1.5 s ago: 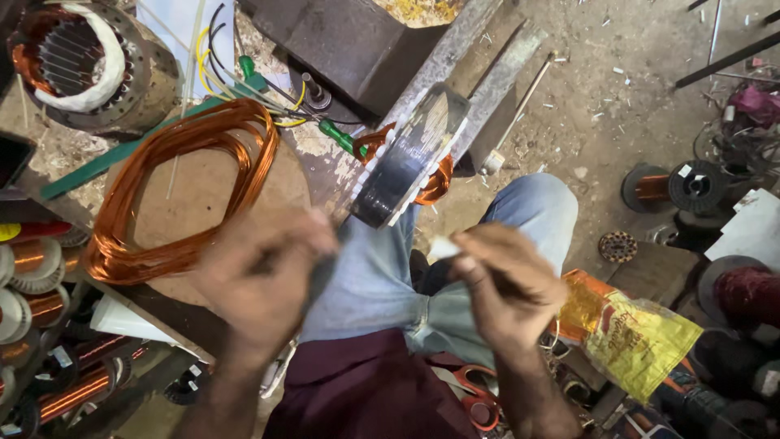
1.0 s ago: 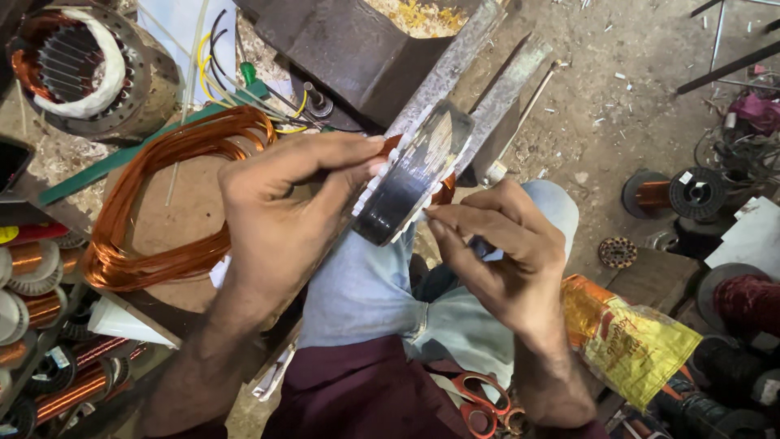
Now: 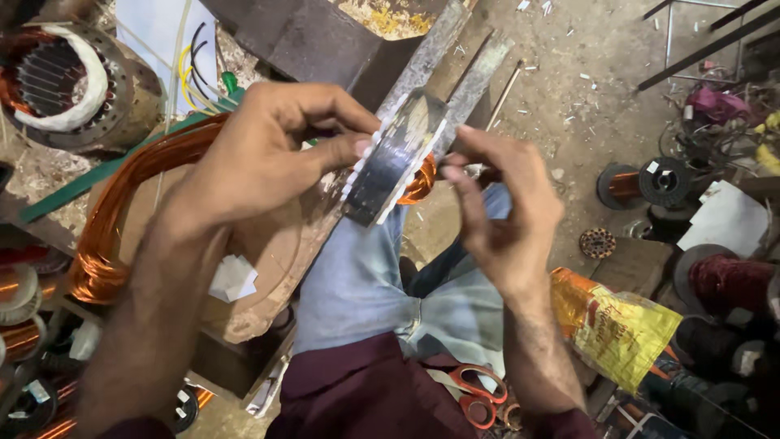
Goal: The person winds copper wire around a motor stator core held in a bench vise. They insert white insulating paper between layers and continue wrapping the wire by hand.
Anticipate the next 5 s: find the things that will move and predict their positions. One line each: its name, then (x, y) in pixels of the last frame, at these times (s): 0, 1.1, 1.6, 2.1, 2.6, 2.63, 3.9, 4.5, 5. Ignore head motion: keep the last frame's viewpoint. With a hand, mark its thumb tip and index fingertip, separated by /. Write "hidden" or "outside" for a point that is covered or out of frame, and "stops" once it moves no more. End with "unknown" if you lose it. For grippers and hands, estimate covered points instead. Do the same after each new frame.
dark stator core with white slot liners: (394, 159) (376, 165) (376, 169) (374, 166) (391, 154) (393, 154) (388, 153) stops
left hand: (367, 149)/(379, 138) (342, 178)/(361, 155) (352, 170)/(359, 151) (350, 176)/(374, 158) (366, 140)/(366, 122) (367, 145)/(369, 127) (375, 126)/(378, 112) (380, 117)/(382, 86) (172, 323)/(166, 292)
right hand: (451, 164)/(463, 126) (406, 186)/(411, 167) (406, 188)/(410, 169) (405, 199)/(404, 169) (416, 177)/(420, 160) (417, 176)/(421, 158) (420, 168)/(429, 166) (452, 176)/(463, 165) (256, 328)/(214, 313)

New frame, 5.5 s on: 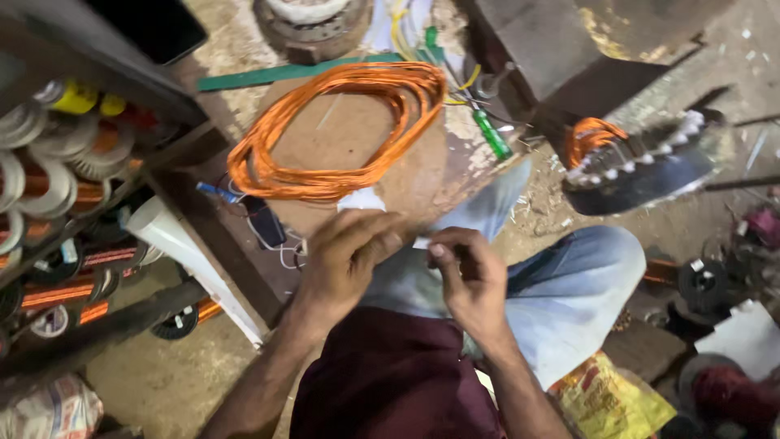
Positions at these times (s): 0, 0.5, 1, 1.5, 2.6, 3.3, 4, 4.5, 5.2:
dark stator core with white slot liners: (640, 171) (640, 171) (640, 171) (643, 166) (631, 164) (648, 172) (748, 126) (644, 175) (665, 165)
small white insulating paper piece: (422, 243) (497, 270) (544, 279) (679, 189) hidden hidden hidden hidden hidden
steel vise handle rod: (708, 172) (708, 172) (708, 172) (708, 172) (708, 172) (708, 172) (708, 172) (677, 205) (656, 199)
left hand: (401, 240)/(399, 213) (481, 259)/(502, 256) (544, 265)/(549, 262) (649, 144)/(658, 102) (635, 147)/(657, 123) (654, 227)/(646, 163) outside/(720, 110) (664, 146)/(645, 170) (724, 163)/(651, 181)
right hand: (433, 248)/(435, 236) (499, 282)/(504, 270) (541, 282)/(545, 275) (674, 203)/(699, 195) (672, 221)/(689, 208) outside (600, 245)/(614, 243) (611, 199)/(708, 173) (697, 165)/(683, 157)

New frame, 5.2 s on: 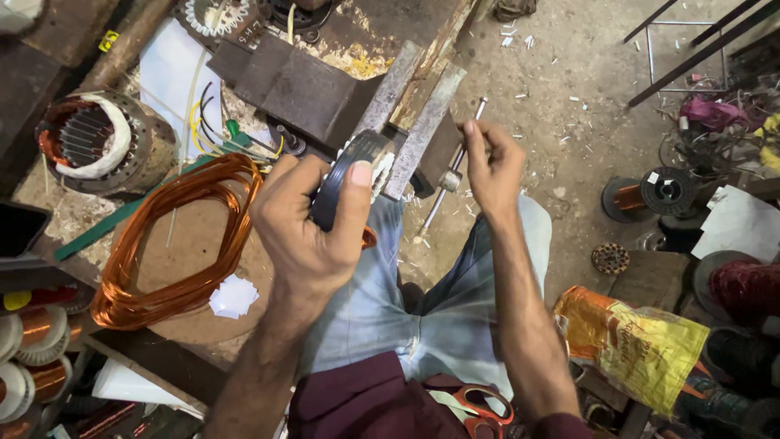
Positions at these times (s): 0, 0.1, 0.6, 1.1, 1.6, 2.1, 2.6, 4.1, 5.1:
steel vise handle rod: (452, 173) (453, 175) (455, 183) (445, 185) (433, 199) (382, 249) stops
left hand: (361, 169)/(333, 206) (362, 168)/(334, 206) (368, 164)/(338, 202) (361, 164)/(334, 200) (374, 192)/(342, 198) (315, 200)/(300, 138) (348, 246)/(299, 183) (346, 232)/(279, 239) (320, 294)/(313, 278)
right hand: (469, 127)/(463, 122) (470, 111)/(465, 113) (444, 185)/(429, 193) (434, 210)/(413, 234) (437, 202)/(424, 224) (408, 261)/(432, 208) (403, 235)/(412, 198) (385, 234)/(408, 215) (372, 284)/(398, 261)

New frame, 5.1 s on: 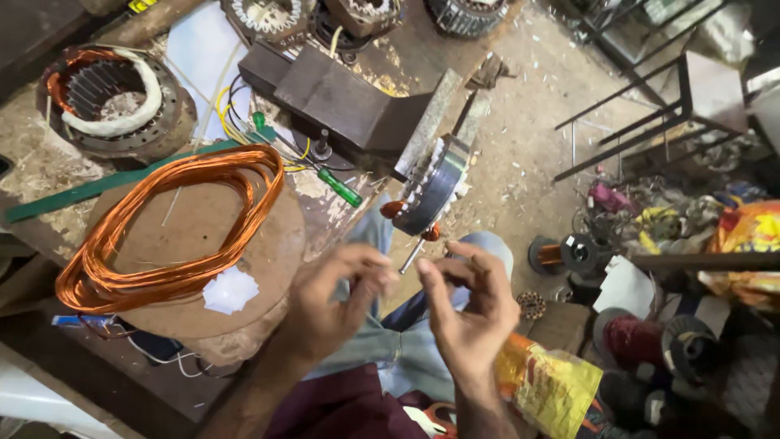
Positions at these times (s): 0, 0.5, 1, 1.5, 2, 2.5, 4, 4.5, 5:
single thin copper wire coil loop: hidden hidden hidden hidden hidden hidden (530, 311) (478, 299) (449, 244)
left hand: (387, 270)/(382, 256) (430, 253)/(445, 237) (432, 255)/(447, 245) (417, 275)/(448, 244) (431, 258)/(427, 244) (180, 175)/(173, 168) (500, 257)/(481, 271) (415, 268)/(435, 276) (447, 249)/(454, 273)
right hand: (428, 269)/(454, 250) (447, 268)/(452, 254) (446, 267)/(452, 255) (456, 262)/(463, 250) (513, 225)/(516, 202) (447, 342)/(422, 298) (615, 380)/(597, 371) (544, 298)/(532, 312) (409, 313)/(458, 253)

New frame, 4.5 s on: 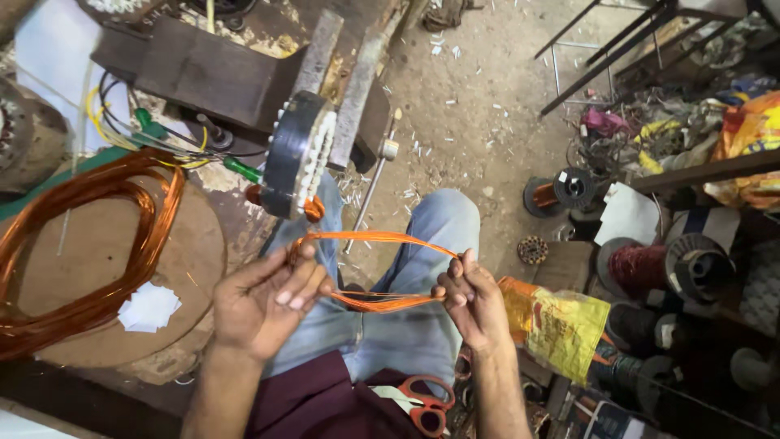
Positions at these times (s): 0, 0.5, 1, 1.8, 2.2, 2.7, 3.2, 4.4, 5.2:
single thin copper wire coil loop: (380, 271) (326, 217) (336, 249) (351, 276) (339, 274) (335, 269) (329, 298) (348, 271) (363, 192)
left hand: (273, 255)/(304, 259) (318, 225)/(337, 249) (280, 225)/(300, 255) (270, 278)/(296, 321) (265, 267)/(275, 302) (267, 275)/(277, 301) (285, 281)/(295, 309) (289, 291)/(298, 309) (247, 177)/(256, 165)
right hand: (474, 252)/(460, 271) (307, 300)/(342, 225) (313, 293)/(308, 281) (433, 245)/(391, 197) (348, 283)/(356, 236) (377, 273)/(391, 267) (320, 294)/(291, 276) (308, 310)/(285, 259) (300, 205)/(320, 149)

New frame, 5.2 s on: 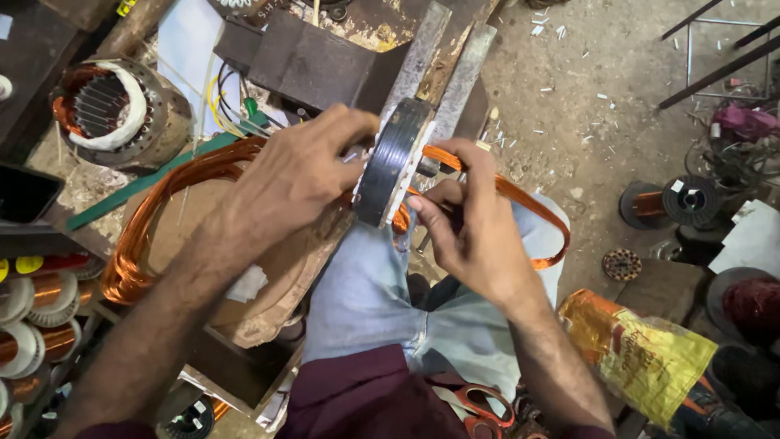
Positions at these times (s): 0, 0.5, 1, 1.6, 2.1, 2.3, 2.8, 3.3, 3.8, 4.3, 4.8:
single thin copper wire coil loop: (481, 201) (464, 183) (470, 183) (437, 176) (429, 181) (434, 176) (429, 183) (460, 197) (477, 211) (470, 214) (451, 201)
left hand: (367, 171)/(377, 160) (346, 172)/(353, 155) (346, 166)/(364, 159) (373, 145)/(376, 101) (376, 149)/(380, 142) (382, 160)/(381, 148) (344, 135)/(368, 127) (375, 151)/(377, 134) (368, 147)/(371, 128) (373, 162)/(362, 111) (370, 155)/(356, 129)
right hand: (414, 205)/(445, 151) (420, 201)/(426, 191) (425, 208)/(432, 186) (444, 172)/(442, 153) (432, 179)/(432, 161) (440, 179)/(440, 156) (459, 190)/(438, 161) (443, 238)/(452, 204) (503, 278)/(505, 263) (518, 287)/(511, 271) (453, 272)/(471, 223)

